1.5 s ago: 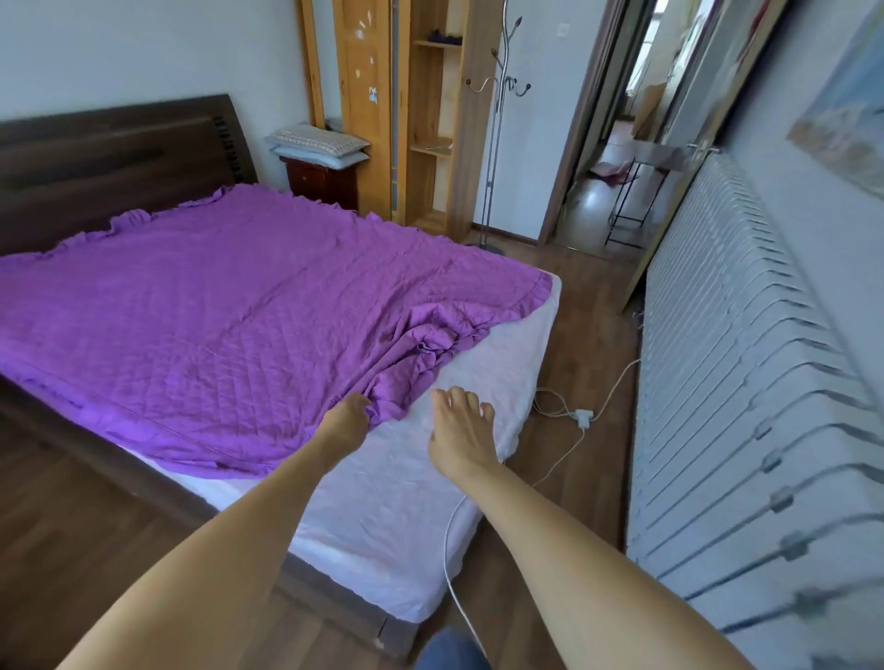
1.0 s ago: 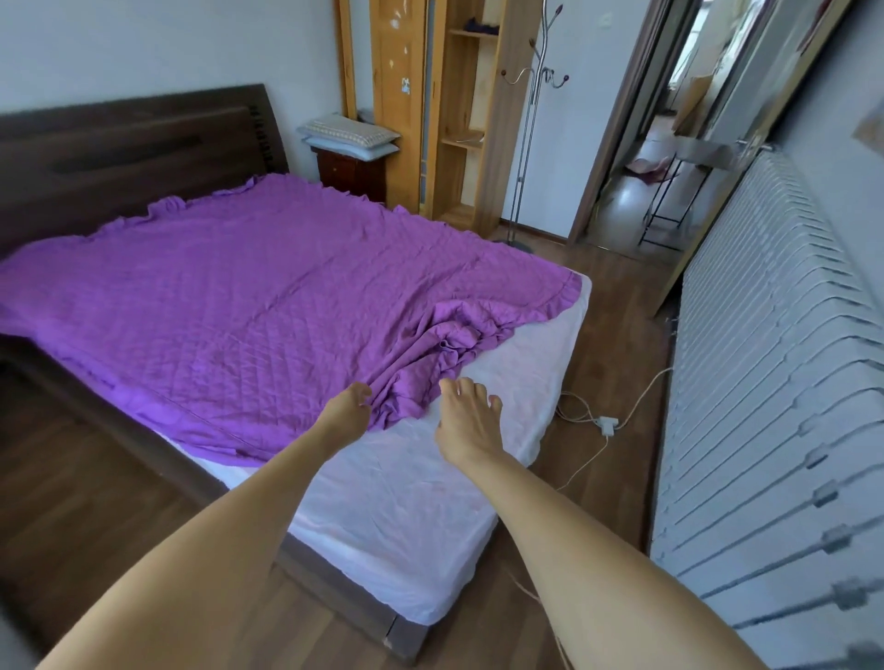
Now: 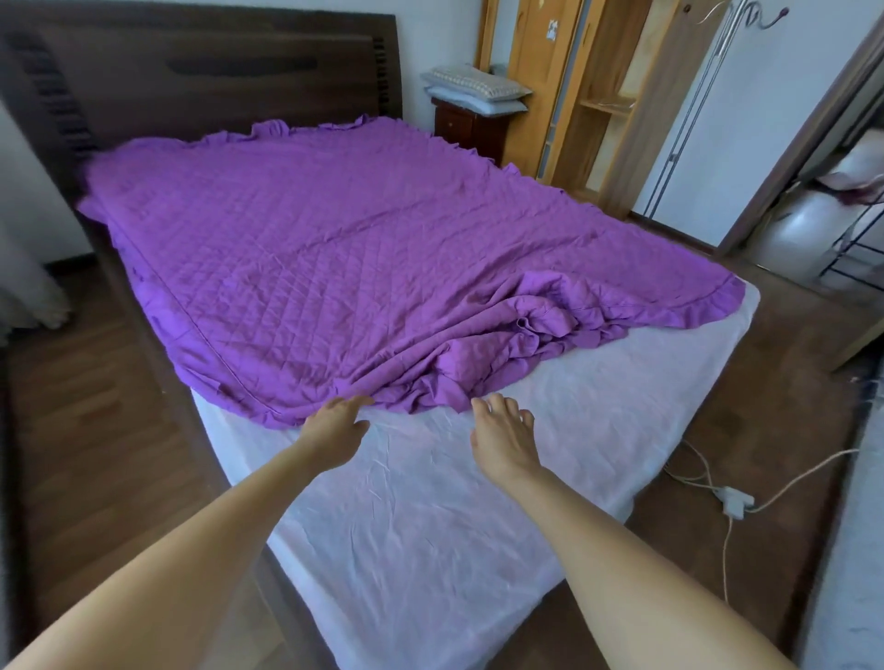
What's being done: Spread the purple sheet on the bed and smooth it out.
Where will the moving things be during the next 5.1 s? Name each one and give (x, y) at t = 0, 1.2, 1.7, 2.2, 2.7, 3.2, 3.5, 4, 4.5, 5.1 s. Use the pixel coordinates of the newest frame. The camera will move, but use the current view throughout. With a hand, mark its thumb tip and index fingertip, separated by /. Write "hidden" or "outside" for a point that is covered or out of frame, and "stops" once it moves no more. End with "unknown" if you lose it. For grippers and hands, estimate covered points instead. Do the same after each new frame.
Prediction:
purple quilted sheet: (373, 256) (366, 350) (358, 391) (338, 467) (333, 460) (350, 415) (355, 399) (357, 374) (352, 373) (333, 442)
left hand: (365, 418)/(369, 395) (359, 437)/(360, 396) (344, 464)/(361, 456) (326, 553)/(326, 545) (298, 503)/(300, 520) (303, 449)/(294, 439) (357, 486)/(353, 463) (327, 421)/(339, 420) (347, 442)/(344, 448) (330, 537)/(341, 507)
right hand: (481, 426)/(474, 402) (430, 455)/(432, 462) (414, 509)/(413, 477) (446, 572)/(451, 568) (402, 476)/(413, 467) (418, 493)/(419, 480) (433, 423)/(445, 419) (440, 423)/(439, 425) (396, 446)/(427, 423) (507, 522)/(495, 479)

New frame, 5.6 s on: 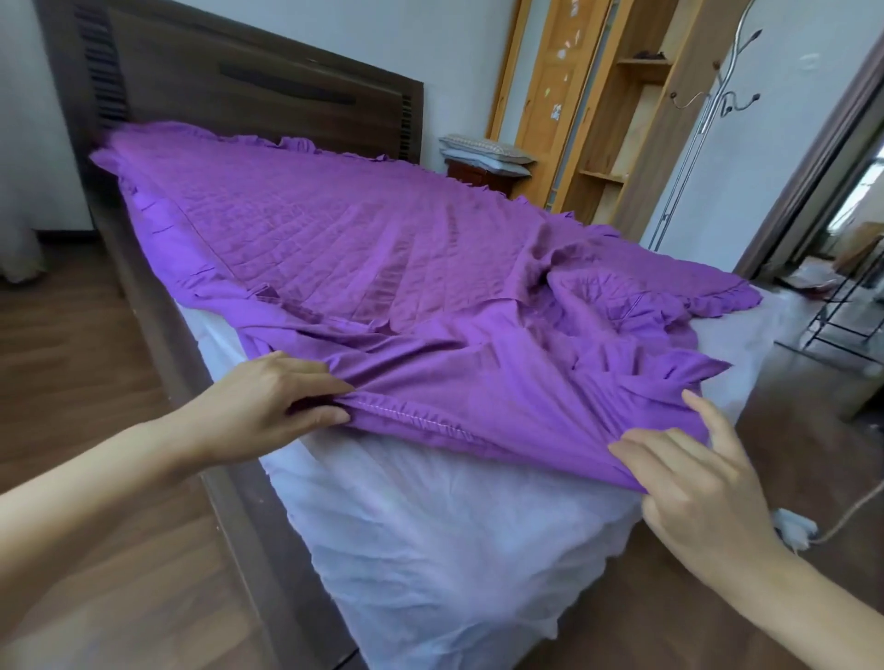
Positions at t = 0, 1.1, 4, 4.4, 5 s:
purple quilted sheet: (394, 249) (399, 315) hidden (487, 325) (458, 294)
left hand: (354, 407)/(361, 396) (306, 609)/(339, 594) unknown
right hand: (674, 444)/(627, 442) (621, 667)/(585, 642) unknown

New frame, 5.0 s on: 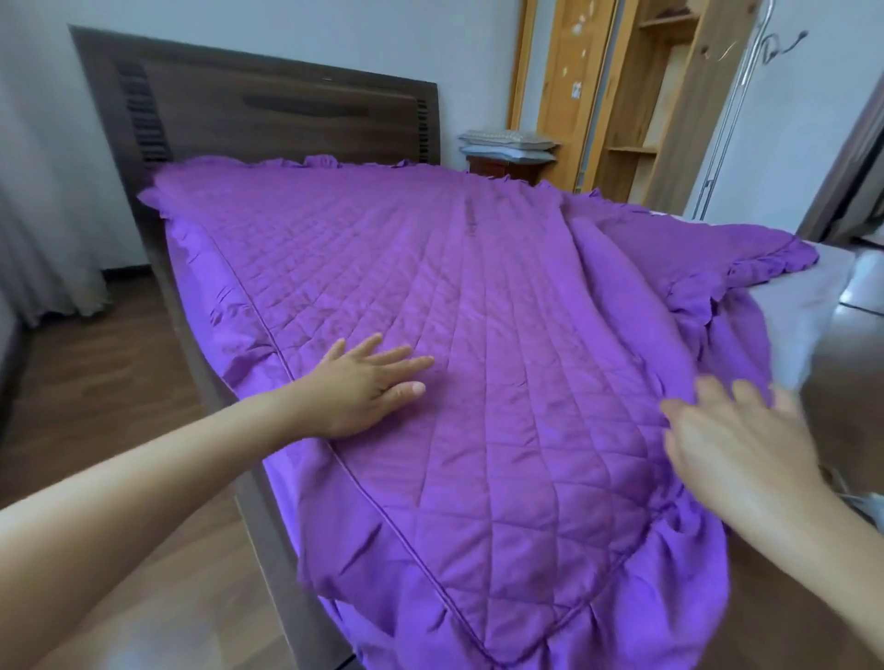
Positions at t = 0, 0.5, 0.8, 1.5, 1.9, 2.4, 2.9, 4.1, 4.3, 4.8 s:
purple quilted sheet: (442, 269) (439, 263) (432, 250) (386, 227) (383, 237) (416, 246) (434, 253) (412, 242) stops
left hand: (430, 388)/(434, 352) (420, 371)/(416, 336) (360, 336)/(352, 309) (232, 324)/(241, 324) (242, 302)/(235, 286) (407, 343)/(409, 327) (461, 335)/(454, 313) (549, 286)/(523, 289) (566, 190)/(546, 189) outside
right hand: (685, 443)/(684, 427) (542, 373)/(564, 349) (557, 348)/(587, 348) (297, 425)/(293, 393) (269, 330)/(286, 329) (617, 337)/(631, 344) (500, 318)/(507, 301) (635, 282)/(639, 278) (675, 155)/(678, 165) outside

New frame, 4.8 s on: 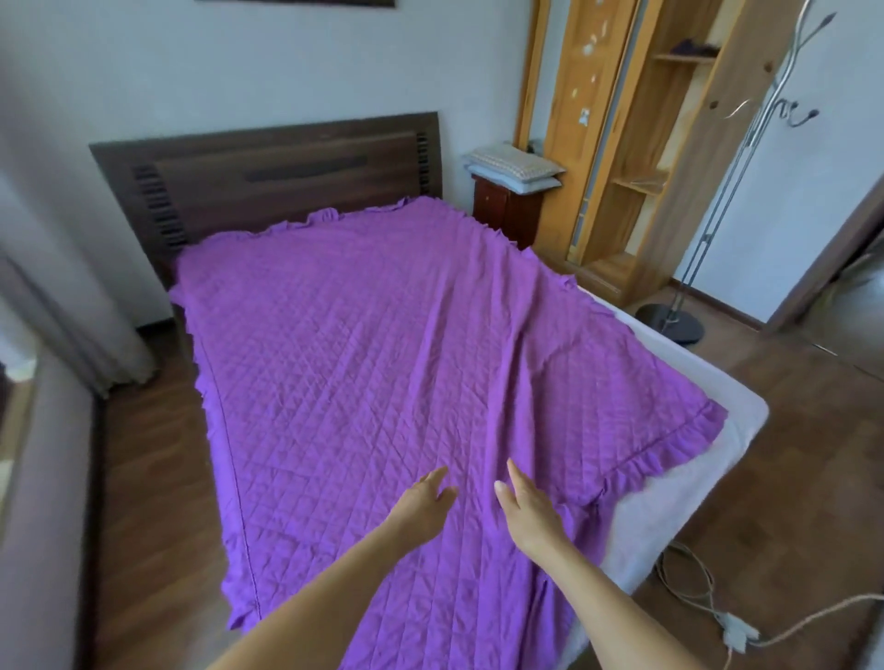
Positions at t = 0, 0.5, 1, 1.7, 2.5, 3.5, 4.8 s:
left hand: (451, 484)/(442, 460) (415, 458)/(411, 448) (491, 426)/(484, 420) (608, 420)/(594, 418) (706, 363)/(687, 365) (676, 341)/(661, 348) (735, 349)/(720, 360)
right hand: (497, 481)/(509, 458) (474, 466)/(483, 453) (543, 425)/(544, 417) (678, 417)/(675, 418) (767, 343)/(756, 347) (723, 321)/(710, 321) (736, 317)/(715, 319)

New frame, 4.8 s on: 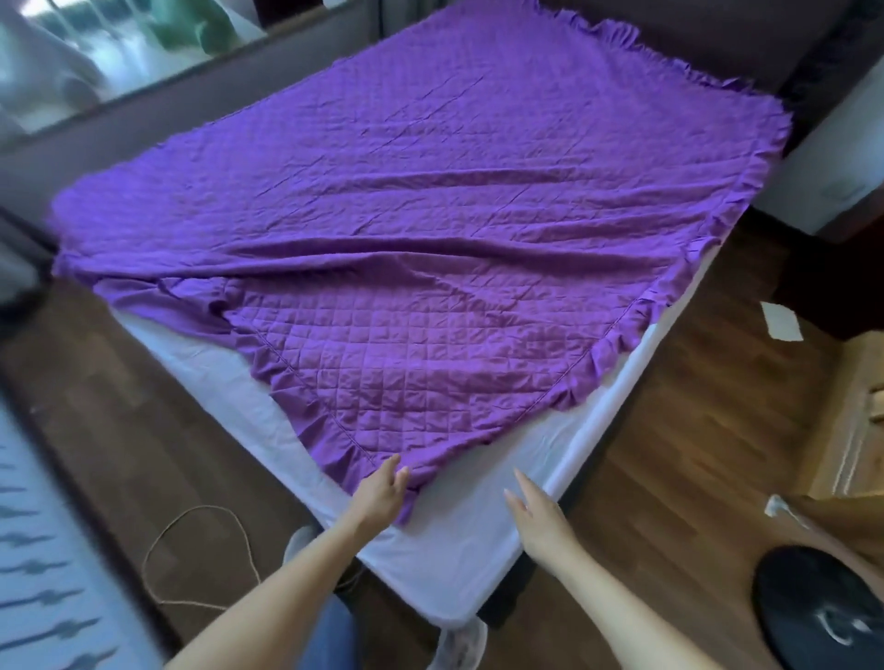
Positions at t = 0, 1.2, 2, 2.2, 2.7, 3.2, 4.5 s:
purple quilted sheet: (442, 187) (436, 245) (428, 287) (422, 291) (417, 293) (434, 312) (481, 391)
left hand: (409, 468)/(400, 455) (380, 501)/(402, 469) (404, 464)/(399, 462) (393, 418)/(399, 407) (399, 461)/(403, 443) (397, 495)/(405, 499) (417, 502)/(409, 507)
right hand: (505, 490)/(514, 467) (461, 524)/(452, 519) (454, 446)/(462, 460) (471, 390)/(474, 378) (455, 450)/(452, 443) (468, 480)/(462, 480) (463, 517)/(451, 495)

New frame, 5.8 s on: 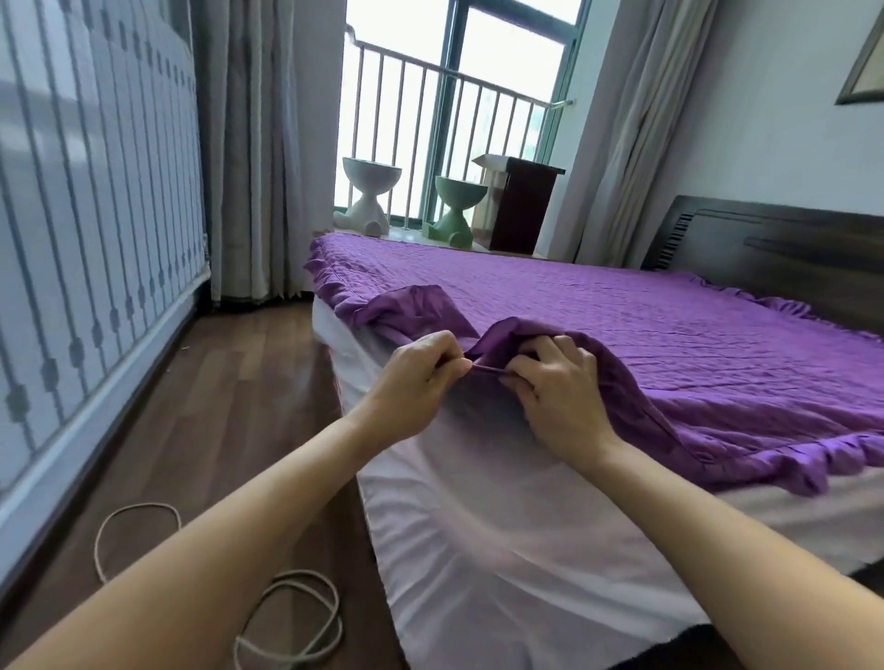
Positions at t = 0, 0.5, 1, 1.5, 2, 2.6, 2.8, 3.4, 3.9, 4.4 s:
purple quilted sheet: (608, 311) (626, 304) (622, 309) (598, 311) (582, 312) (594, 310) (595, 306) (594, 306) (602, 336) (587, 363)
left hand: (465, 361)/(453, 373) (496, 328)/(503, 323) (495, 364)/(489, 344) (495, 348)/(501, 339) (511, 378)/(505, 379) (481, 352)/(500, 339) (466, 350)/(492, 335) (430, 364)/(472, 346) (397, 419)/(456, 400) (398, 475)/(455, 445)
right hand: (506, 377)/(510, 382) (552, 326)/(549, 335) (539, 318)/(547, 340) (566, 345)/(570, 352) (526, 375)/(527, 387) (548, 375)/(547, 367) (552, 369)/(547, 359) (591, 402)/(579, 352) (632, 471)/(588, 412) (659, 540)/(590, 470)

